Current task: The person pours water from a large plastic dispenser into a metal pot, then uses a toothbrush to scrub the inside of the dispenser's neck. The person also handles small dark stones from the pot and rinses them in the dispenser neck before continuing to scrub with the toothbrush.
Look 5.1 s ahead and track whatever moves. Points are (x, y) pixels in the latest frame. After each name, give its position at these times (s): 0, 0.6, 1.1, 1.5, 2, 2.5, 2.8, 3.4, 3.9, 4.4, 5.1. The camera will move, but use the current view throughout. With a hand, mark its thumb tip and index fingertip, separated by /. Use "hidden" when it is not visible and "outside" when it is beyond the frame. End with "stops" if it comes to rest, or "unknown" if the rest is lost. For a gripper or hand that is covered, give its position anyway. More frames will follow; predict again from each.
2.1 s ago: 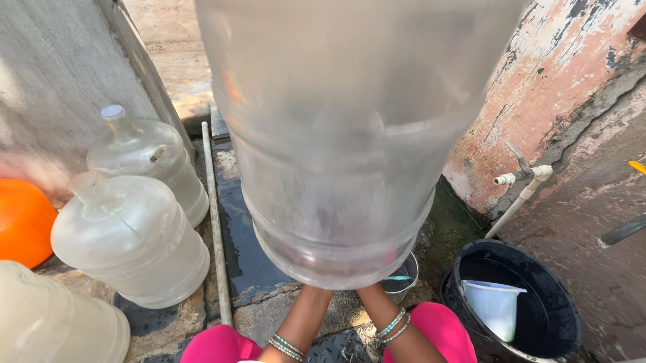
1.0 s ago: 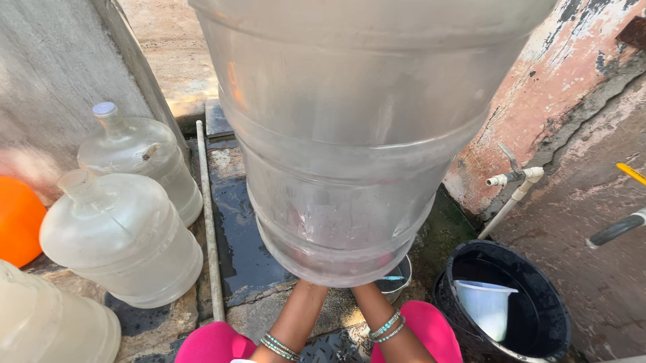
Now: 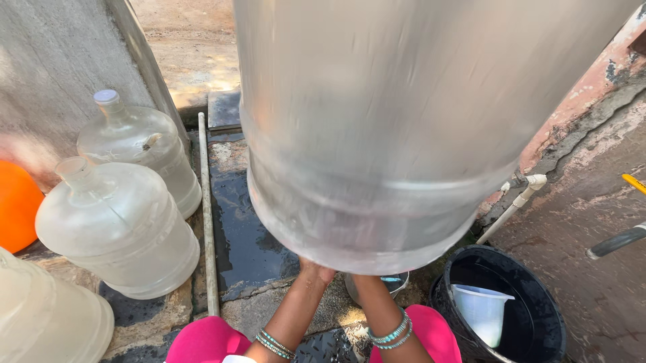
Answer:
clear water dispenser jug with blue tap: hidden (358, 141) (427, 136) (369, 139) (409, 132) (405, 140) (411, 129) (383, 139) (391, 131) (587, 245) hidden

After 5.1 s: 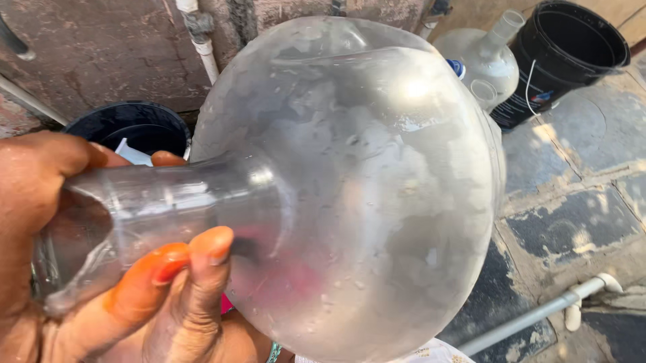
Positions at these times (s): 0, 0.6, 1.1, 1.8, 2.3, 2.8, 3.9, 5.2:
clear water dispenser jug with blue tap: (343, 187) (351, 216) (360, 205) (410, 155) (411, 107) hidden hidden hidden
frosted plastic water jug: (487, 119) (487, 119) (487, 119) (526, 150) (514, 149) hidden hidden hidden
left hand: (195, 215)/(133, 165) (346, 163)/(269, 140) (398, 217)/(384, 152) (367, 230)/(376, 191) (274, 216)/(266, 177) outside outside outside
right hand: (244, 228)/(175, 161) outside/(312, 359) (369, 192)/(402, 162) (427, 139)/(459, 136) (431, 64)/(464, 56) (177, 56)/(163, 9) (72, 202)/(56, 186) (58, 242)/(28, 228)

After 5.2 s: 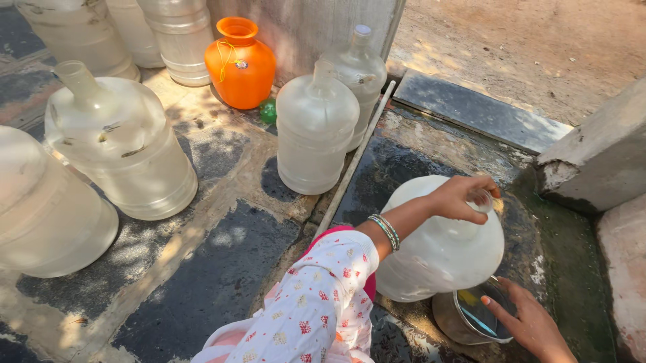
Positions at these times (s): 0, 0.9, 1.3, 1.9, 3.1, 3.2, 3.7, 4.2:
frosted plastic water jug: (439, 240) (420, 243) (425, 234) (451, 218) (457, 221) (458, 223) (454, 225) (447, 233)
left hand: (496, 221)/(509, 192) (461, 222)/(449, 187) (451, 227)/(444, 194) (432, 236)/(445, 205) (412, 263)/(434, 235) (412, 264)/(436, 239) (417, 262)/(439, 236) (424, 256)/(442, 229)
right hand: (483, 296)/(500, 282) (483, 308)/(490, 291) (464, 328)/(467, 330) (440, 338)/(443, 349) (410, 317)/(432, 320) (406, 313)/(424, 317) (435, 301)/(421, 301) (468, 306)/(458, 299)

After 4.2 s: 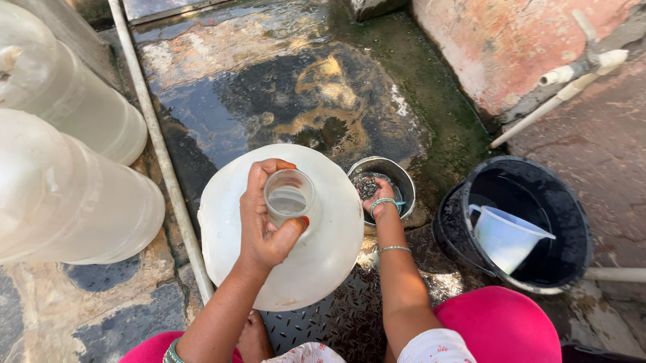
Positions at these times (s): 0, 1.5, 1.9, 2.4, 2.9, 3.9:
frosted plastic water jug: (282, 226) (314, 208) (317, 207) (316, 208) (316, 207) (269, 202)
handful of small dark stones: (367, 189) (418, 128) (412, 129) (406, 143) hidden hidden
left hand: (296, 222)/(290, 176) (386, 170)/(368, 128) (397, 175)/(382, 129) (404, 175)/(386, 132) (401, 171)/(383, 131) (288, 199)/(291, 171)
right hand: (374, 167)/(364, 168) (445, 110)/(434, 103) (451, 108)/(417, 109) (450, 113)/(402, 131) (466, 106)/(443, 109) (360, 201)/(362, 196)

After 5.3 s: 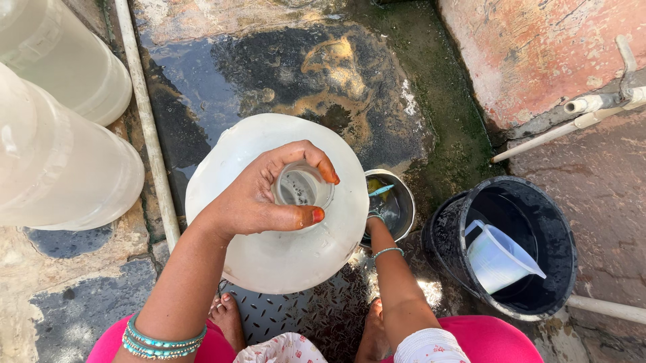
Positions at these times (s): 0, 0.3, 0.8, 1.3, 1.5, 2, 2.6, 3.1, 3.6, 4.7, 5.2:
frosted plastic water jug: (277, 204) (280, 203) (276, 200) (277, 198) (282, 193) (304, 193) (301, 194) (303, 195) (302, 194) (268, 196) (260, 219)
handful of small dark stones: hidden hidden (368, 184) (373, 187) (379, 186) (427, 143) (406, 132) (408, 137) hidden hidden hidden
left hand: (312, 215)/(326, 182) (316, 212)/(334, 173) (308, 196)/(323, 157) (314, 194)/(324, 155) (329, 176)/(328, 137) (376, 170)/(368, 131) (394, 173)/(383, 131) (400, 172)/(389, 130) (395, 172)/(383, 135) (314, 169)/(311, 153) (301, 218)/(295, 201)
right hand: (336, 208)/(342, 212) (344, 191)/(334, 204) (371, 161)/(358, 163) (383, 163)/(377, 161) (393, 165)/(387, 164) (459, 128)/(449, 126) (443, 109)/(428, 107) (465, 109)/(414, 118) (471, 106)/(399, 110) (344, 197)/(354, 196) (326, 210)/(329, 202)

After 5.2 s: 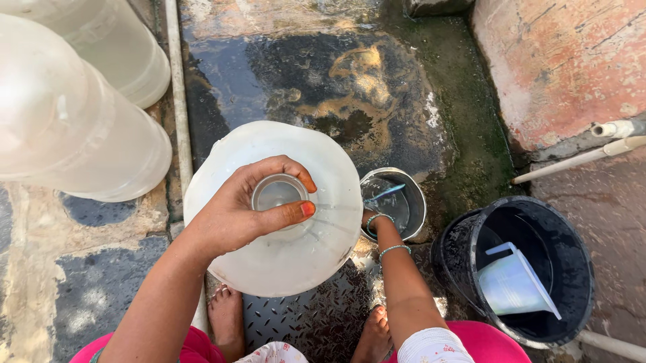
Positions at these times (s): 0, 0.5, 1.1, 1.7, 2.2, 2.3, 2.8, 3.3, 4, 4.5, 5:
frosted plastic water jug: (273, 208) (274, 208) (291, 198) (308, 190) (307, 189) (308, 189) (310, 191) (283, 194) (275, 198) (294, 191) (298, 187)
blue and purple toothbrush: (387, 192) (387, 192) (387, 192) (387, 192) (387, 192) (387, 192) (387, 192) (387, 192) (387, 192) (410, 173) (430, 157)
handful of small dark stones: hidden (370, 201) (388, 186) (414, 128) (400, 136) (405, 135) hidden hidden hidden hidden hidden
left hand: (311, 211)/(308, 195) (314, 200)/(310, 184) (349, 203)/(336, 150) (374, 173)/(365, 131) (389, 173)/(375, 134) (389, 174)/(375, 135) (388, 182)/(378, 135) (327, 193)/(318, 151) (314, 200)/(303, 158) (338, 152)/(338, 133) (342, 143)/(346, 130)
right hand: (338, 214)/(342, 207) (358, 179)/(350, 189) (401, 163)/(391, 158) (446, 115)/(428, 110) (432, 122)/(407, 123) (437, 125)/(408, 123) (501, 122)/(471, 118) (364, 198)/(394, 176) (383, 194)/(385, 188) (412, 184)/(412, 185) (437, 137)/(441, 137)

